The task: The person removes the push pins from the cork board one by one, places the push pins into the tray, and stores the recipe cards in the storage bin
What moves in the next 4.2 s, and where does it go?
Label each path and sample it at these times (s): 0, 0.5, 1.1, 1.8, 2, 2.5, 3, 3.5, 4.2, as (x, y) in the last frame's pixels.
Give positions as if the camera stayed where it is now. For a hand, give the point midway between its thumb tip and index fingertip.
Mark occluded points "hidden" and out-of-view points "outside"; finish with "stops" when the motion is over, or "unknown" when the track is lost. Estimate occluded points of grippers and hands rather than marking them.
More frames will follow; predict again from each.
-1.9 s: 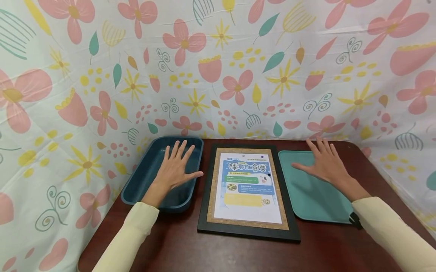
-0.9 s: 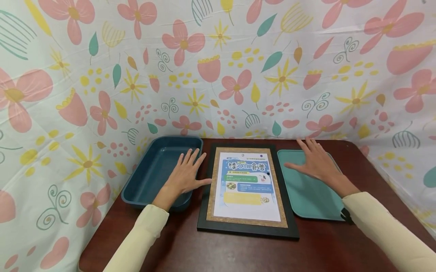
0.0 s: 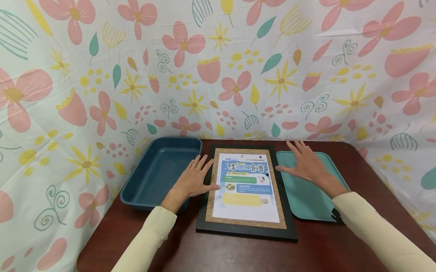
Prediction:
right hand: (290, 155) (285, 155) (281, 156) (274, 158) (272, 158) unknown

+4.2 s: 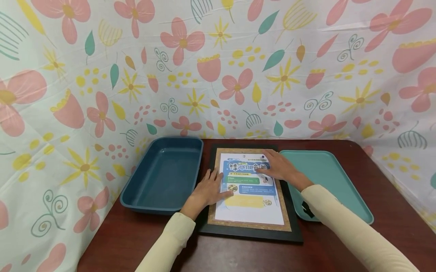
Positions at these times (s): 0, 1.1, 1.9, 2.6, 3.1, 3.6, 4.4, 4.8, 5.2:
right hand: (266, 160) (260, 159) (258, 158) (253, 157) stops

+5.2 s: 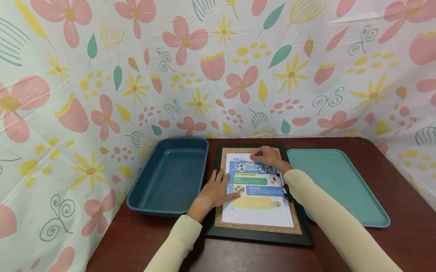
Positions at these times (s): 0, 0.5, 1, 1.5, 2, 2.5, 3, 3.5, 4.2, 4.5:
white push pin: (251, 156) (251, 156) (251, 155) (254, 153) (258, 151) (265, 148) (274, 148) (283, 149) (291, 152) (291, 152)
right hand: (259, 158) (258, 158) (259, 157) (262, 155) (266, 152) (274, 148) (283, 147) (292, 148) (299, 152) (300, 153)

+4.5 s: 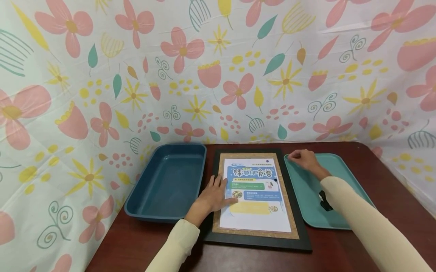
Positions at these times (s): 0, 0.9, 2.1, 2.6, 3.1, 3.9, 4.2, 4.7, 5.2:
right hand: (297, 157) (297, 159) (293, 155) (288, 156) (283, 157) (277, 159) (275, 160) stops

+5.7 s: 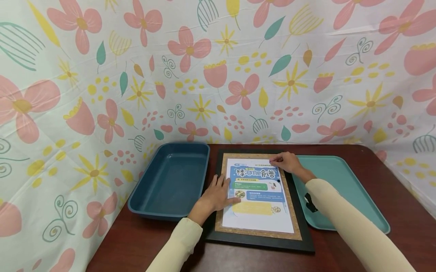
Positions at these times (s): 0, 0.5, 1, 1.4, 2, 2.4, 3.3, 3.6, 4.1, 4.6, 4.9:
purple push pin: (271, 162) (271, 162) (271, 161) (271, 162) (271, 162) (271, 162) (271, 161) (271, 161) (273, 160) (278, 159) (285, 158)
right hand: (278, 162) (278, 162) (278, 162) (278, 163) (278, 163) (278, 164) (278, 163) (278, 162) (280, 162) (287, 160) (292, 159)

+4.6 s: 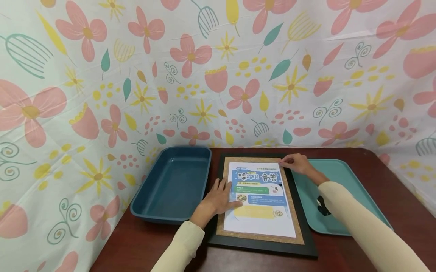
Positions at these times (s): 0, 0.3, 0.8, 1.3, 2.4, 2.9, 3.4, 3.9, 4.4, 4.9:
purple push pin: (279, 162) (286, 161) (293, 164) (294, 165) stops
right hand: (288, 163) (294, 163) (302, 164) (303, 167) (303, 167) (301, 167) (299, 170) (294, 173) (291, 177) (289, 180)

